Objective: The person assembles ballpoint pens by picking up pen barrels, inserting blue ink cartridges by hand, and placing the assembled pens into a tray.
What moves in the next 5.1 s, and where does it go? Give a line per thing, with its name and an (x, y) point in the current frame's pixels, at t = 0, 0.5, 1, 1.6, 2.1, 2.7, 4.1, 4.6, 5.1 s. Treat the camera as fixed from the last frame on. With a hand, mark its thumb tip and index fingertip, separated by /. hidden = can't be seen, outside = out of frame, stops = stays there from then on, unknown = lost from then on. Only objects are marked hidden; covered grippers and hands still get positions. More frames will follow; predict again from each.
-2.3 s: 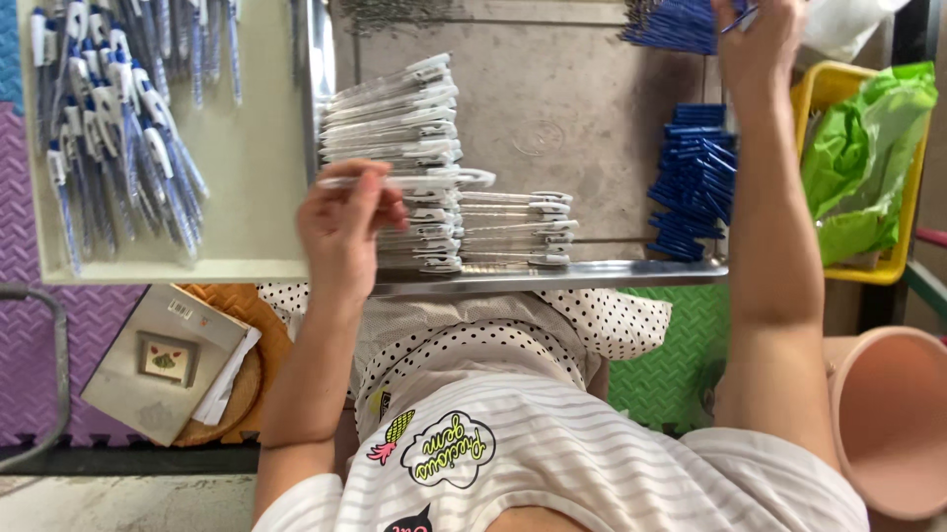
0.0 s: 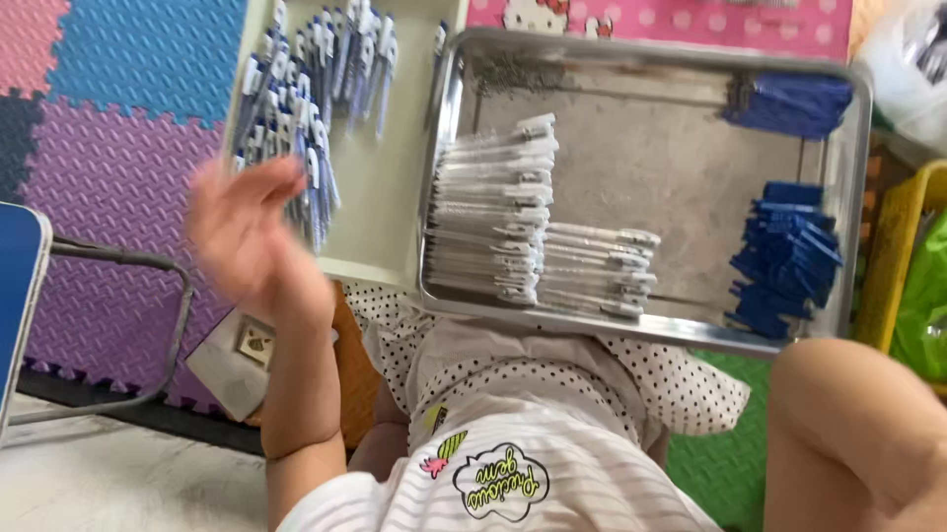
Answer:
clear pen with white clip: hidden (375, 68) (485, 210) (548, 296) (547, 304) (536, 301) (571, 331) (561, 314) (588, 318)
blue ink cartridge: hidden (735, 316) (683, 306) (676, 329) (648, 380) (603, 411) (732, 329) (860, 322) (846, 319)
blue pen plunger: hidden hidden (477, 141) (553, 231) (546, 256) (530, 256) (620, 301) (826, 270) hidden
left hand: (268, 224)/(240, 176) (393, 107)/(391, 80) (487, 245)/(487, 205) (546, 332)/(558, 286) (540, 336)/(548, 295) (532, 327)/(532, 284) (554, 363)/(579, 328) (550, 341)/(572, 305) (570, 350)/(589, 302)

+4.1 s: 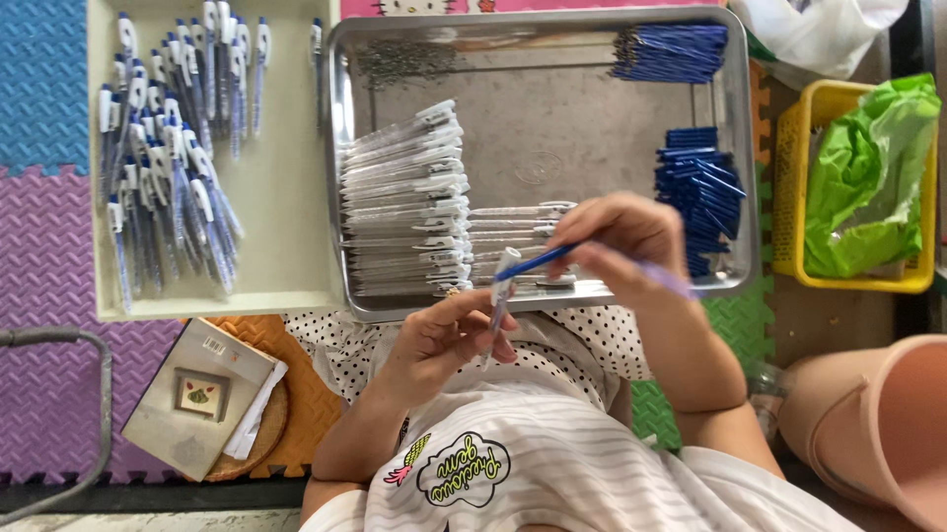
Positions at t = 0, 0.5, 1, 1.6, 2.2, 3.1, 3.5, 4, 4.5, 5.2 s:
clear pen with white clip: (499, 303) (489, 287) (515, 286) (461, 256) (381, 222) (457, 261) (460, 266) (466, 264) (461, 264) (417, 236)
blue ink cartridge: (644, 266) (767, 237) (752, 237) (573, 269) (633, 255) (707, 109) (704, 72) (542, 233) (518, 210) (506, 90)
blue pen plunger: (536, 262) (729, 195) hidden hidden hidden hidden hidden hidden hidden hidden
blue ink cartridge: hidden hidden hidden (477, 254) (562, 234) (683, 79) (668, 42) hidden hidden hidden
left hand: (489, 339)/(506, 298) (483, 318)/(497, 276) (504, 322)/(513, 270) (453, 266)/(453, 243) (340, 214)/(366, 217) (428, 234)/(447, 229) (430, 237)/(451, 232) (445, 237)/(462, 233) (452, 238)/(467, 235) (390, 227)/(405, 212)
right hand: (573, 247)/(575, 238) (738, 204)/(740, 200) (712, 203)/(711, 193) (528, 248)/(516, 241) (592, 240)/(586, 234) (686, 86)/(678, 86) (695, 39)/(694, 28) (484, 254)/(475, 244) (480, 245)/(472, 244) (475, 67)/(474, 49)

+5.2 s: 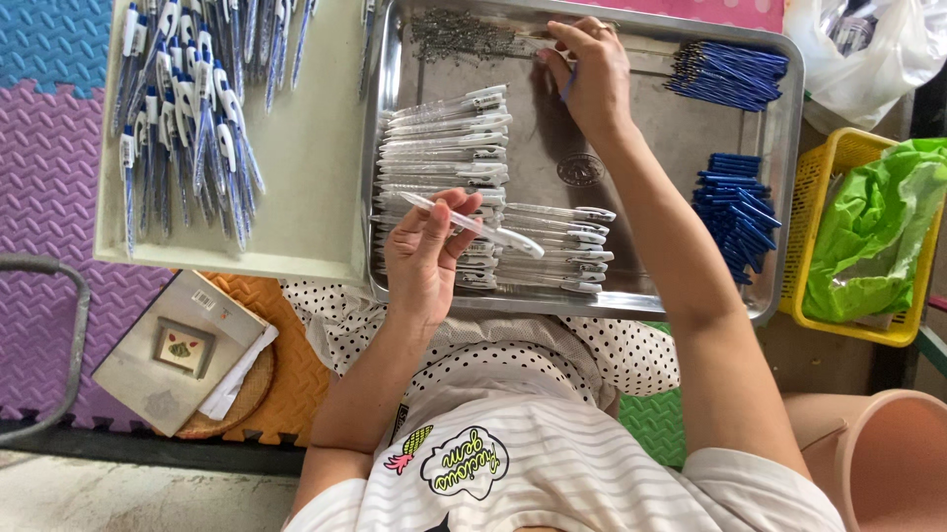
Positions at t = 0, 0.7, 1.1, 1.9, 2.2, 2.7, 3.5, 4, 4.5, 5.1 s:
clear pen with white clip: (472, 223) (536, 195) (535, 199) (564, 204) stops
clear pen with white clip: hidden hidden hidden (242, 165) (229, 174) (500, 259) (541, 286) (551, 314) (558, 314) (541, 299)
blue ink cartridge: (570, 81) (588, 212) (583, 222) (684, 142) (678, 139) (692, 149) (657, 296) (661, 363) (660, 365) (693, 335)
blue pen plunger: hidden hidden hidden hidden hidden (468, 190) (533, 224) (539, 251) (554, 271) (546, 239)
left hand: (445, 209)/(459, 195) (238, 192)/(189, 160) (231, 158)/(214, 143) (245, 174)/(231, 155) (238, 183)/(220, 158) (484, 250)/(469, 189) (537, 306)/(534, 250) (539, 332)/(544, 276) (543, 327)/(548, 282) (541, 320)/(544, 265)
right hand: (542, 51)/(545, 32) (556, 201)/(552, 183) (550, 215)/(550, 186) (637, 151)/(646, 142) (637, 149)/(649, 142) (644, 163)/(668, 150) (593, 303)/(621, 296) (573, 326)/(607, 343) (574, 316)/(596, 337) (678, 301)/(627, 298)

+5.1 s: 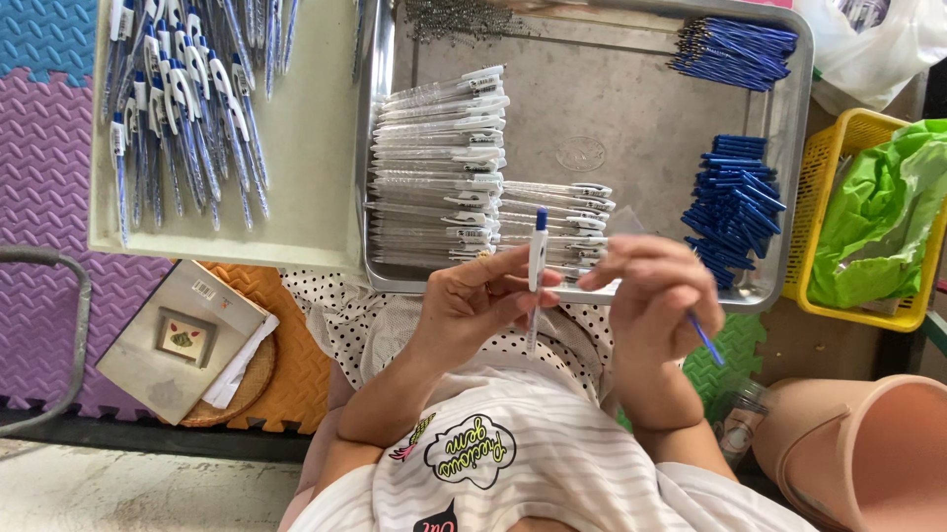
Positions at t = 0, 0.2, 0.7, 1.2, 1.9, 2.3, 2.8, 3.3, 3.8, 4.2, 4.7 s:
clear pen with white clip: (536, 281) (557, 304) (553, 325) (552, 326) (529, 260) (520, 262) (545, 269) (530, 219) (512, 162) hidden hidden
blue ink cartridge: (688, 313) (626, 223) (660, 189) (802, 124) (617, 238) (828, 239) (762, 251) (616, 243) (633, 240) (642, 238) (636, 225)
blue pen plunger: (540, 220) (571, 245) (595, 236) (723, 144) (557, 227) (769, 203) hidden hidden hidden hidden hidden
blue ink cartridge: hidden hidden hidden (607, 242) hidden hidden hidden (540, 219) (583, 211) (584, 210) (613, 199)
left hand: (536, 302)/(538, 247) (551, 317)/(563, 267) (544, 334)/(567, 284) (539, 327)/(570, 280) (517, 260)/(533, 200) (500, 265)/(513, 211) (528, 269)/(542, 217) (526, 251)/(549, 212) (492, 155)/(510, 155) (506, 167)/(516, 175) (527, 179)/(525, 185)
right hand: (672, 279)/(622, 278) (597, 249)/(576, 223) (610, 195)/(593, 209) (796, 85)/(755, 80) (567, 236)/(568, 216) (784, 214)/(786, 208) (727, 215)/(730, 193) (577, 222)/(569, 214) (592, 221)/(588, 210) (596, 224)/(598, 210) (606, 213)/(601, 207)

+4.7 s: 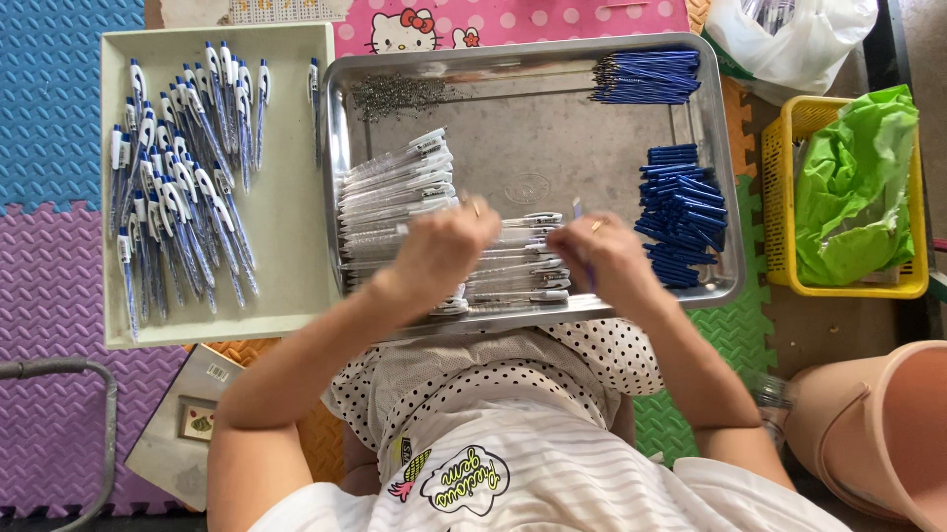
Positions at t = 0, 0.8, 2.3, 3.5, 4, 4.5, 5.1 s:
clear pen with white clip: hidden (413, 98) (500, 213) (511, 216) stops
clear pen with white clip: hidden hidden hidden (233, 200) (352, 272) (422, 279) (453, 291)
blue ink cartridge: (584, 248) (691, 79) (542, 193) (580, 161) (588, 158) (599, 136) (576, 284)
blue ink cartridge: (559, 229) (653, 62) hidden hidden hidden hidden hidden
blue pen plunger: hidden hidden hidden hidden (315, 210) (384, 215) (431, 226)
left hand: (481, 225)/(479, 231) (415, 58)/(431, 35) (175, 317)/(110, 315) (246, 225)/(225, 199) (366, 304)/(340, 245) (432, 298)/(417, 236) (464, 313)/(442, 236)
right hand: (556, 242)/(550, 238) (677, 66)/(670, 61) (515, 218)/(504, 206) (556, 152)/(541, 162) (558, 168)/(572, 153) (563, 157)/(575, 146) (494, 294)/(523, 291)

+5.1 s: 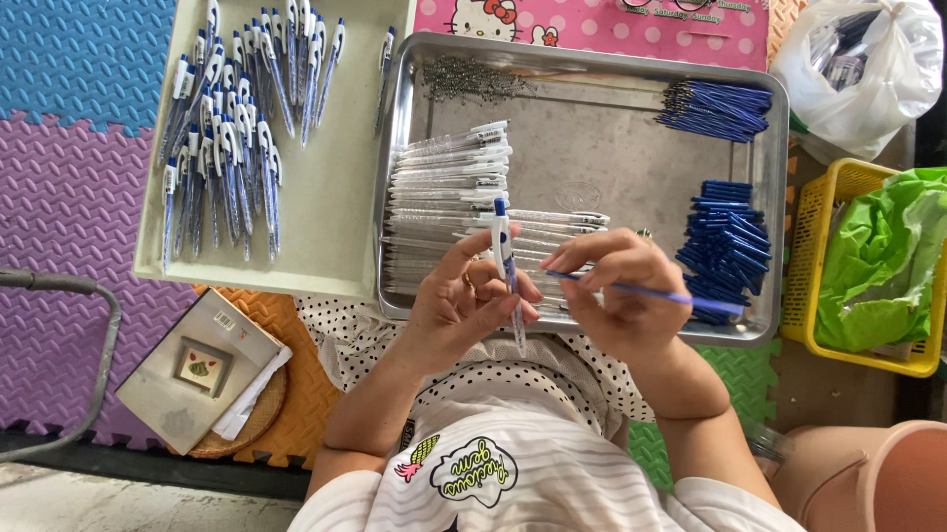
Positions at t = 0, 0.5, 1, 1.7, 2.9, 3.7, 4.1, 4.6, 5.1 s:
clear pen with white clip: (509, 275) (513, 277) (508, 273) (496, 265) (545, 339) (507, 311) (500, 309) (570, 309) (538, 253)
blue ink cartridge: (644, 290) (593, 337) (588, 347) (553, 352) (644, 220) (738, 291) (788, 279) (680, 311) (615, 281)
blue pen plunger: (500, 207) (504, 234) (497, 238) (480, 232) (587, 249) (704, 252) (746, 240) hidden hidden
left hand: (516, 299)/(508, 219) (516, 309)/(506, 235) (510, 305)/(498, 234) (498, 290)/(478, 230) (544, 358)/(572, 290) (507, 326)/(521, 266) (500, 321)/(512, 264) (556, 340)/(572, 286) (541, 270)/(549, 244)
right hand: (554, 285)/(587, 287) (524, 288)/(536, 307) (523, 295)/(531, 311) (508, 291)/(508, 305) (606, 206)/(581, 224) (716, 260)/(709, 251) (765, 253)/(769, 242) (646, 286)/(636, 251) (582, 256)/(566, 251)

